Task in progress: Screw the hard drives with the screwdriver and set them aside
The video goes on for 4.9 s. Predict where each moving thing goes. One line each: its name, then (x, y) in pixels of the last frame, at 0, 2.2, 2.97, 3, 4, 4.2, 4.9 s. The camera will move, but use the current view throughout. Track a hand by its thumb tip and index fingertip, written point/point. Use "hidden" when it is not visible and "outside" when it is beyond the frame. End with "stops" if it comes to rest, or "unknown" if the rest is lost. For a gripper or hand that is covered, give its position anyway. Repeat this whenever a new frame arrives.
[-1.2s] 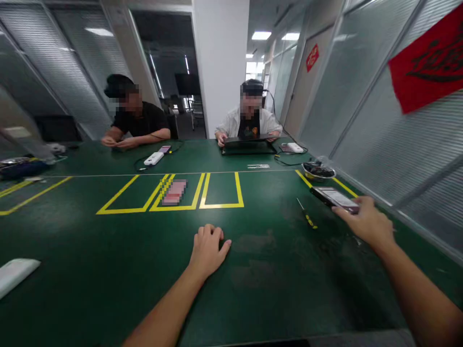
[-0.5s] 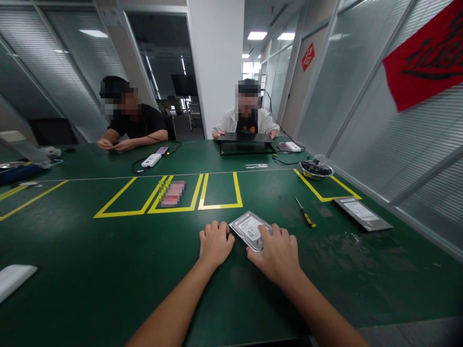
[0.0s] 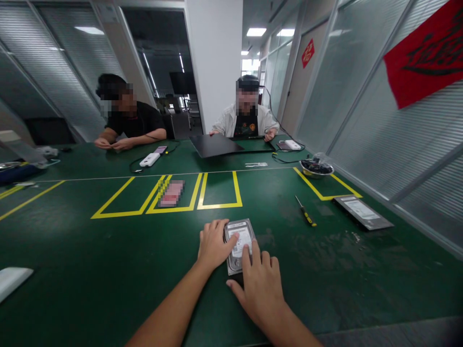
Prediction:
black and yellow screwdriver: (307, 215) (307, 215) (307, 215) (307, 215) (300, 204) (302, 205) (275, 207)
left hand: (235, 233)/(229, 221) (233, 233)/(229, 222) (239, 237)/(243, 231) (239, 237)/(243, 231) (231, 233)/(233, 237) (230, 231)/(233, 232) (218, 220)/(219, 224)
right hand: (234, 278)/(245, 246) (351, 224)/(353, 235) (238, 232)/(240, 235) (237, 232)/(239, 235) (297, 213)/(304, 209) (299, 212)/(305, 209) (273, 213)/(271, 202)

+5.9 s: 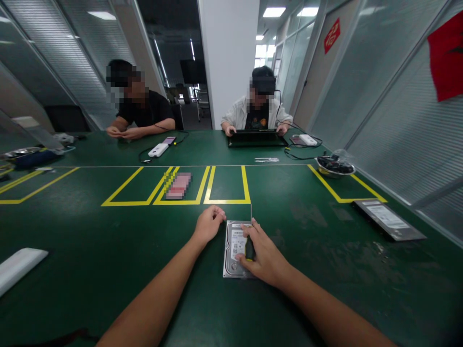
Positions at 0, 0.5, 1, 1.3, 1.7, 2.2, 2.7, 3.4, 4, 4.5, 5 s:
black and yellow screwdriver: (250, 245) (248, 246) (248, 245) (247, 243) (248, 242) (248, 243) (251, 235) (240, 188) (232, 195) (232, 195) (225, 196)
left hand: (223, 213)/(223, 216) (224, 220)/(225, 224) stops
right hand: (239, 257)/(240, 231) (239, 258)/(239, 235) (240, 258)/(240, 236) (241, 257)/(241, 237) (241, 258)/(241, 239) (241, 258)/(241, 239) (249, 242)/(244, 225) (237, 194)/(243, 176) (233, 195)/(234, 185) (233, 196)/(234, 187) (226, 201)/(226, 188)

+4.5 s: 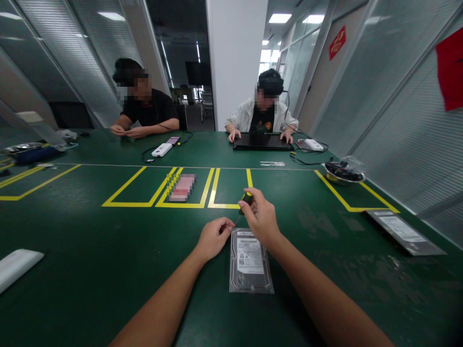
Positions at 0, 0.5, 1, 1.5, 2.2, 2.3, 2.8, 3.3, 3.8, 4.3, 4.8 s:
black and yellow screwdriver: (245, 203) (240, 205) (236, 203) stops
right hand: (242, 202)/(243, 192) (236, 207)/(235, 194) (233, 202)/(231, 193) (233, 202)/(230, 196) (230, 202)/(232, 197) (232, 201)/(232, 197) (235, 200)/(228, 194) (232, 202)/(229, 195) stops

